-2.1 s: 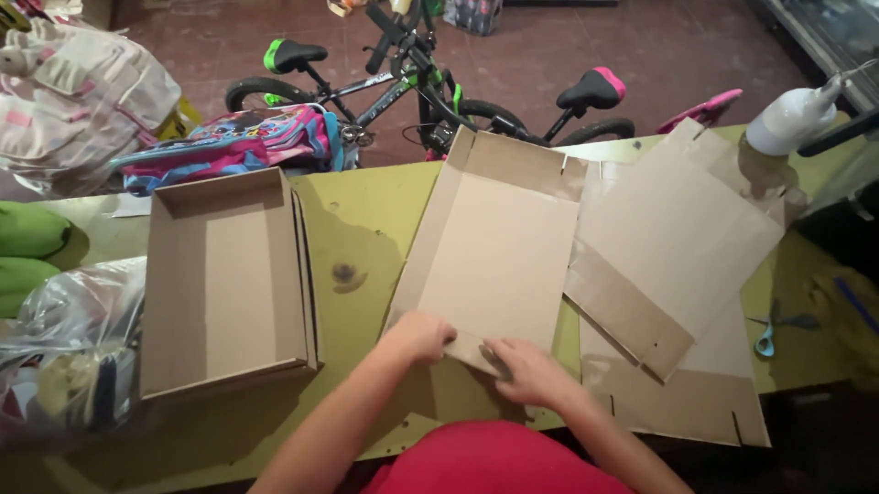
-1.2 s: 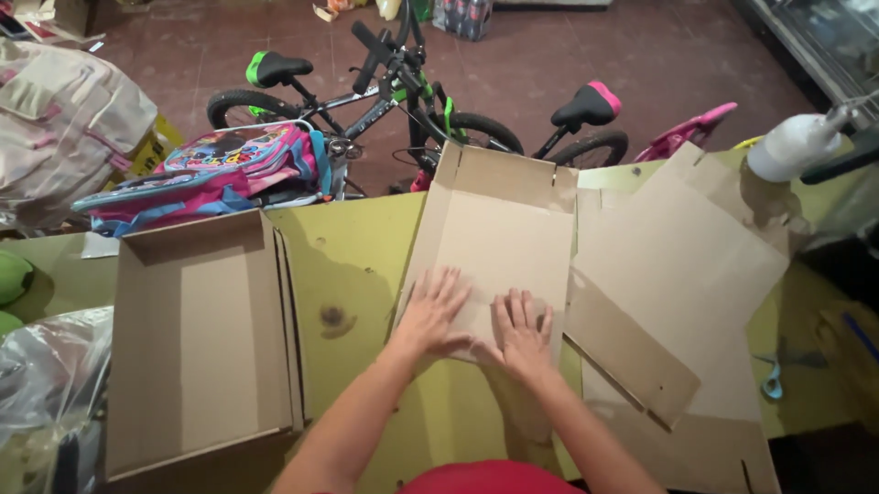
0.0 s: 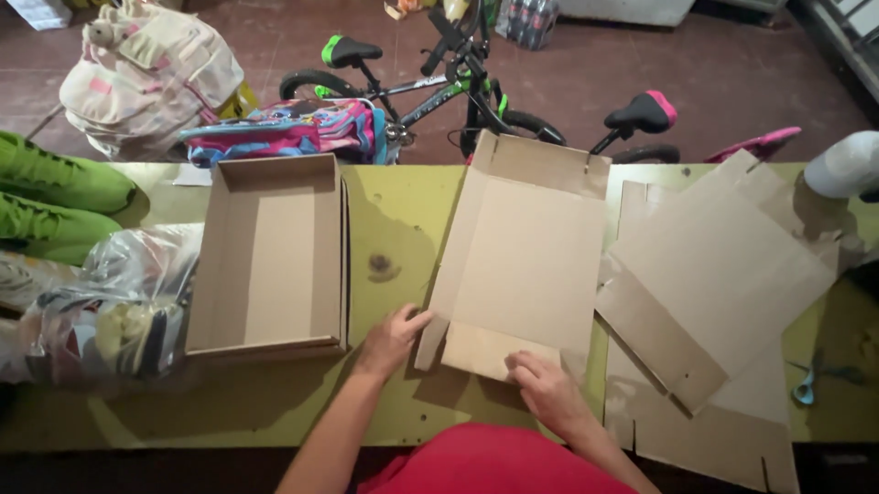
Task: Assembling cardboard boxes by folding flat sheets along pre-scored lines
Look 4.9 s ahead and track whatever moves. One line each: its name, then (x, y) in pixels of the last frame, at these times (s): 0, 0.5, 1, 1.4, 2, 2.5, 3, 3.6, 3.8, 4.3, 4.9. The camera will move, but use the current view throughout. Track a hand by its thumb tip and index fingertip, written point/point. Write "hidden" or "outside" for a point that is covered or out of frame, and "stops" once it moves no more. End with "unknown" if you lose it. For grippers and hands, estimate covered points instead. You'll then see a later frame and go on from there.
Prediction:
cardboard box blank: (522, 258) (522, 261) (514, 254) (522, 273) (499, 268) (477, 257) (480, 245) (486, 262) (489, 261) stops
left hand: (402, 332)/(431, 313) (435, 331)/(445, 324) (436, 319)/(441, 321) (465, 334)/(459, 334) (429, 318)/(430, 316) (434, 331)/(416, 309) (436, 332)/(407, 306) (436, 336)/(416, 306) (437, 338)/(420, 307) (450, 352)/(429, 308) (447, 354)/(429, 309)
right hand: (527, 383)/(513, 373) (541, 394)/(519, 375) (557, 370)/(524, 357) (517, 413)/(501, 389) (570, 370)/(553, 354) (542, 361)/(536, 347) (534, 357)/(529, 348) (528, 376)/(526, 368) (532, 380)/(532, 374) (536, 377)/(536, 369) (540, 371)/(536, 368)

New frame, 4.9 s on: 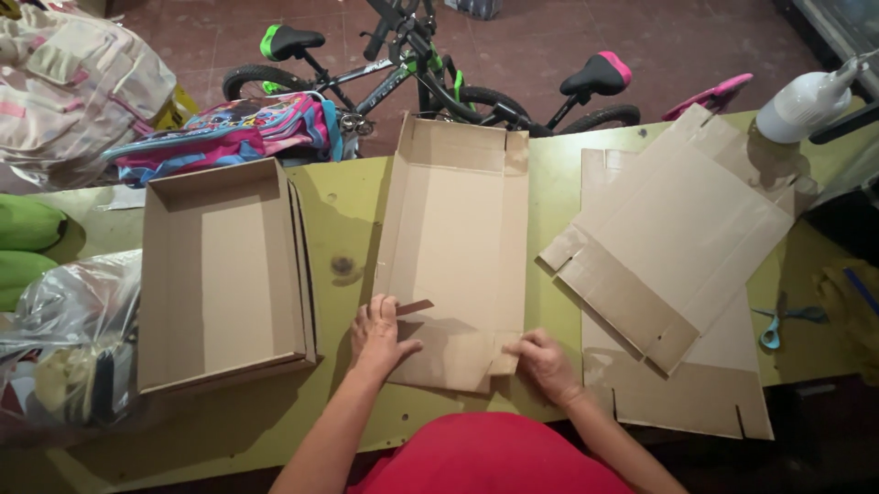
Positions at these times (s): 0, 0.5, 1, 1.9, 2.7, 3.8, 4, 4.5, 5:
cardboard box blank: (456, 250) (463, 251) (452, 247) (453, 242) (446, 232) (446, 231) (445, 233) (443, 230) (452, 229)
left hand: (420, 348)/(396, 305) (422, 350)/(401, 306) (412, 327)/(414, 320) (475, 323)/(469, 322) (473, 318)/(470, 319) (458, 320)/(463, 301) (456, 330)/(464, 310) (457, 325)/(458, 328) (438, 323)/(439, 326)
right hand: (514, 352)/(511, 349) (507, 341)/(506, 337) (477, 327)/(481, 329) (481, 372)/(472, 332) (488, 332)/(481, 327) (489, 312)/(485, 308) (479, 323)/(486, 312) (485, 328)/(487, 322) (491, 324)/(491, 325)

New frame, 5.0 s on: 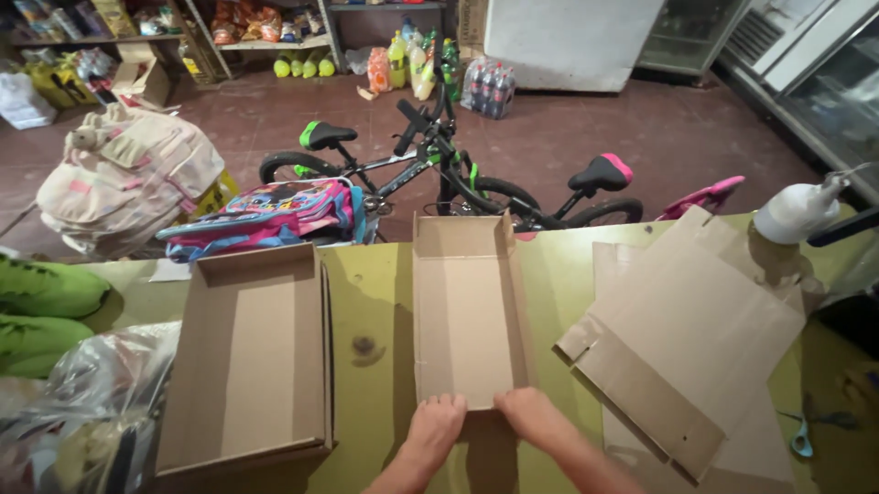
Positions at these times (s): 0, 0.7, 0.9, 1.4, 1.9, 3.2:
cardboard box blank: (470, 310) (474, 308) (475, 312) (474, 313) (474, 309) (510, 312)
left hand: (453, 406)/(455, 409) (433, 416)/(436, 414) (439, 411)/(441, 415) (459, 416)/(459, 414) (460, 415)/(460, 405) (475, 431)/(415, 388)
right hand: (508, 410)/(508, 411) (532, 412)/(524, 411) (535, 417)/(524, 419) (489, 420)/(492, 415) (486, 415)/(492, 410) (543, 423)/(540, 436)

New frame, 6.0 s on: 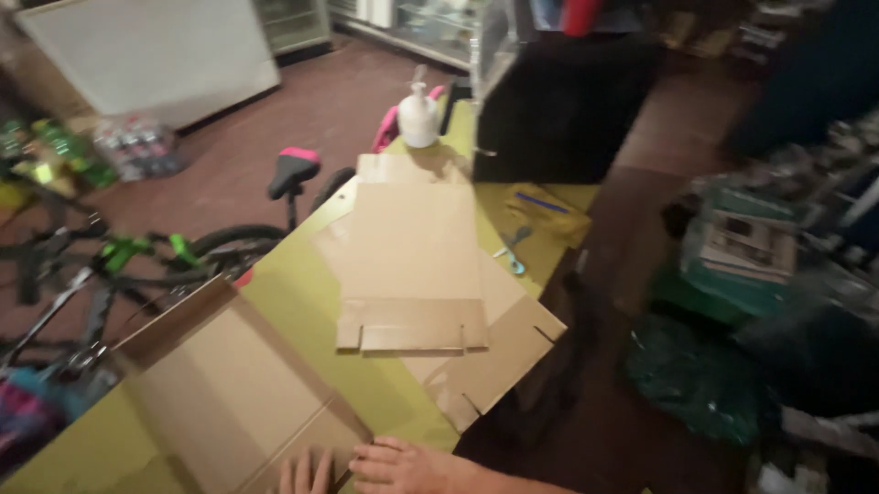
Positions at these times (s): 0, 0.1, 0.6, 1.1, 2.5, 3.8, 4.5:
cardboard box blank: (240, 398) (242, 401) (239, 410) (247, 405) (261, 402) stops
left hand: (339, 466)/(330, 449) (346, 472)/(319, 443) outside/(296, 469) outside/(289, 486) (363, 489)/(351, 451) outside outside
right hand: (382, 492)/(354, 485) (368, 485)/(347, 475) (344, 459)/(340, 450) (348, 443)/(331, 445) (382, 401)/(379, 407) (339, 440)/(339, 401) (342, 445)/(339, 397)

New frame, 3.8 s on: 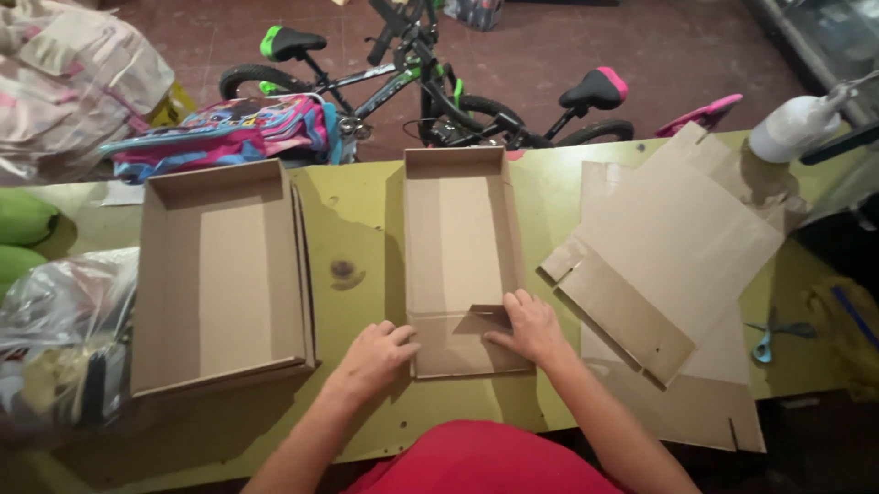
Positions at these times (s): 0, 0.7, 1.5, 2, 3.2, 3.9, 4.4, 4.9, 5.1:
cardboard box blank: (464, 261) (464, 261) (463, 260) (462, 261) (460, 258) (459, 253) (461, 254) (425, 283) (435, 283)
left hand: (410, 368)/(411, 355) (415, 353)/(406, 353) (411, 358)/(407, 353) (418, 349)/(413, 345) (411, 337)/(408, 338) (409, 332)/(394, 317) (410, 335)/(404, 325) (387, 355)/(381, 352) (390, 347)/(383, 346)
right hand: (488, 336)/(511, 310) (486, 342)/(512, 308) (486, 341)/(513, 307) (484, 342)/(513, 309) (483, 340)/(512, 307) (431, 363)/(415, 335) (433, 367)/(417, 336) (614, 300)/(633, 286) (724, 323)/(742, 307)

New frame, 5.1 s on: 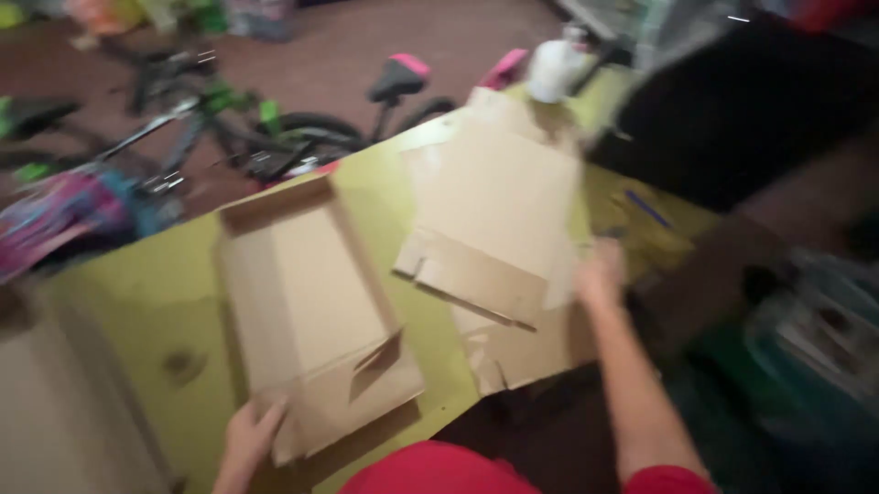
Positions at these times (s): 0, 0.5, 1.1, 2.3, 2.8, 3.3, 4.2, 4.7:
cardboard box blank: (316, 316) (335, 281) (351, 267) (334, 246) (363, 246) (360, 249) (362, 248) (368, 252)
blue-handled scissors: (602, 239) (603, 258) (413, 394) (334, 390) (342, 385) (346, 383) stops
left hand: (285, 402)/(279, 402) (298, 369)/(302, 365) (336, 391)/(317, 345) (336, 377)/(311, 329) (349, 387)/(329, 334) (346, 384)/(327, 333) (348, 383)/(328, 332) (359, 392)/(336, 336)
right hand: (585, 260)/(594, 242) (607, 264)/(616, 245) (458, 387)/(445, 369) (389, 414)/(381, 416) (382, 405)/(376, 419) (386, 405)/(378, 417) (383, 413)/(378, 413) (383, 412)/(382, 429)

